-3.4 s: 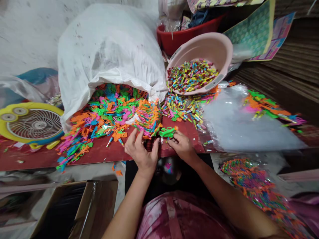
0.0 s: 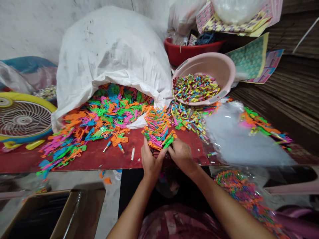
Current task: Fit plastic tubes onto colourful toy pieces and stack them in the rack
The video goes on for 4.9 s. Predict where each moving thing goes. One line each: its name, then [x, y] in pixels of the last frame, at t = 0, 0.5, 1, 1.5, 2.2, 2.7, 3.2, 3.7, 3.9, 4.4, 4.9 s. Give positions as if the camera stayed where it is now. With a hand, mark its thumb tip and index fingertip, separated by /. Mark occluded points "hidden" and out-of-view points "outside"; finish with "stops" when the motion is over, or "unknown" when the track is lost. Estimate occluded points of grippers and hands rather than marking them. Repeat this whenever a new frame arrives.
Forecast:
orange toy piece with green plane: hidden hidden hidden hidden [190, 124] [196, 124] [173, 153] [171, 160] [164, 154] [141, 154] [159, 165]
left hand: [166, 148]/[148, 135] [165, 147]/[149, 135] [157, 150]/[153, 140] [156, 147]/[152, 142] [156, 151]/[155, 147] [154, 154]/[148, 146] [178, 170]/[172, 157] [172, 168]/[171, 157] [166, 168]/[161, 161] [149, 164]/[147, 162] [153, 174]/[158, 167]
right hand: [170, 144]/[169, 144] [170, 143]/[166, 144] [169, 143]/[168, 144] [167, 147]/[166, 146] [200, 131]/[198, 132] [191, 133]/[189, 131] [177, 160]/[175, 159] [174, 163]/[172, 163] [168, 161]/[169, 162] [159, 165]/[155, 161] [162, 171]/[161, 154]

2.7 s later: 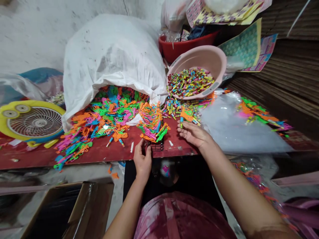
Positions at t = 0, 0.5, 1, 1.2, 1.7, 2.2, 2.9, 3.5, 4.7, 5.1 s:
orange toy piece with green plane: [186, 116] [164, 143] [163, 149] [157, 145] [137, 146] [152, 153] [151, 144] [149, 142] [145, 139] [136, 142]
left hand: [149, 146]/[144, 139] [169, 157]/[163, 147] [163, 156]/[162, 146] [159, 156]/[155, 150] [143, 154]/[143, 153] [148, 162]/[152, 156] [141, 150]/[144, 147] [148, 146]/[148, 144] [148, 145]/[148, 145] [143, 149]/[145, 147]
right hand: [182, 125]/[180, 123] [168, 149]/[167, 148] [166, 152]/[164, 152] [161, 150]/[162, 152] [153, 154]/[149, 151] [154, 158]/[152, 144] [155, 149]/[153, 145] [152, 148]/[150, 144] [145, 144]/[144, 133] [144, 141]/[140, 137]

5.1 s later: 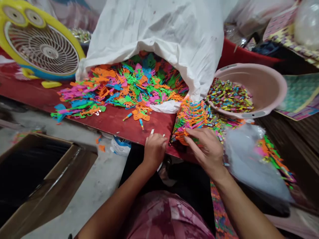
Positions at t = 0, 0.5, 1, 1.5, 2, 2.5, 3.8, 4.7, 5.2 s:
black rack of stacked toys: [192, 119] [189, 120] [189, 117] [189, 113] [191, 117] [189, 113] [190, 113] [181, 115] [185, 116]
green toy piece with green plane: hidden hidden hidden hidden hidden hidden [185, 135] [201, 138] [212, 130]
left hand: [165, 142]/[168, 141] [173, 141]/[172, 143] [171, 142]/[170, 144] [184, 142]/[181, 121] [185, 145]/[184, 133] [185, 145]/[181, 126] [164, 137]/[160, 132] [171, 138]/[168, 138] [176, 144]/[176, 136]
right hand: [187, 139]/[185, 132] [186, 139]/[185, 132] [186, 143]/[183, 133] [188, 124]/[181, 116] unknown

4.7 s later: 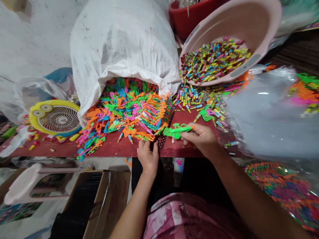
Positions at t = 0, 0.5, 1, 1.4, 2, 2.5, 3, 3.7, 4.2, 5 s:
black rack of stacked toys: [156, 116] [157, 115] [157, 116] [156, 116] [157, 116] [149, 116] [146, 116] [144, 117] [145, 116] [142, 119]
green toy piece with green plane: [175, 131] [193, 115] stops
left hand: [156, 142]/[155, 142] [160, 145]/[157, 138] [161, 145]/[162, 138] [162, 145]/[162, 138] [152, 144]/[154, 138] [153, 131]/[145, 125] [146, 127]/[145, 123] [145, 135]/[139, 133] [153, 132]/[153, 134] [154, 138]/[154, 137]
right hand: [180, 132]/[182, 135] [166, 137]/[167, 136] [162, 134]/[163, 138] [161, 135]/[161, 137] [189, 121]/[190, 112] [159, 117]/[147, 112] [150, 120]/[145, 121] [144, 120]/[145, 121] [145, 120]/[145, 123] [144, 125]/[141, 126]

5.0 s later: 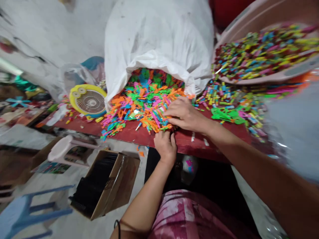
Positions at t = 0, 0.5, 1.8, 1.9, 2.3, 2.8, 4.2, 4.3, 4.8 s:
black rack of stacked toys: [164, 112] [177, 114] [179, 112] stops
orange toy piece with blue plane: hidden hidden [185, 126] [186, 125] [188, 126] [188, 126] [187, 125] [198, 110] [200, 135]
left hand: [173, 133]/[172, 132] [185, 142]/[185, 136] [191, 146]/[192, 134] [190, 146]/[191, 134] [191, 145]/[192, 135] [191, 145]/[193, 135] [191, 144]/[191, 135] [192, 144]/[192, 134] [190, 144]/[191, 131]
right hand: [168, 117]/[164, 118] [190, 135]/[189, 133] [187, 128]/[187, 128] [186, 128]/[186, 129] [189, 127]/[191, 132] [188, 127]/[189, 129] [187, 126]/[187, 129] [187, 119]/[188, 123] [233, 113]/[234, 113]

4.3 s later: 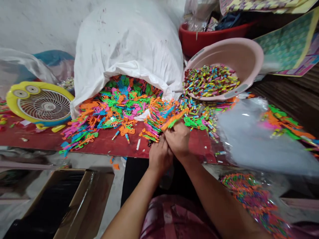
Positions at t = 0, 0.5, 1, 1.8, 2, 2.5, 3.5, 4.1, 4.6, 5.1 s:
orange toy piece with blue plane: [174, 119] [177, 141] [171, 152] [187, 160] [186, 157] [171, 144] [171, 139] [177, 149] [169, 162] [164, 141]
left hand: [170, 150]/[170, 141] [169, 150]/[169, 138] [170, 150]/[169, 137] [183, 149]/[186, 151] [170, 141]/[171, 143] [166, 132]/[161, 128] [173, 144]/[171, 147] [177, 151]/[173, 156] [167, 145]/[167, 162] [176, 146]/[170, 146]
right hand: [166, 127]/[166, 130] [199, 122]/[199, 122] [171, 145]/[171, 148] [186, 141]/[185, 134] [187, 139]/[185, 131] [175, 156]/[172, 147] [180, 147]/[175, 143] [189, 139]/[184, 132] [181, 150]/[179, 153] [173, 144]/[173, 144]

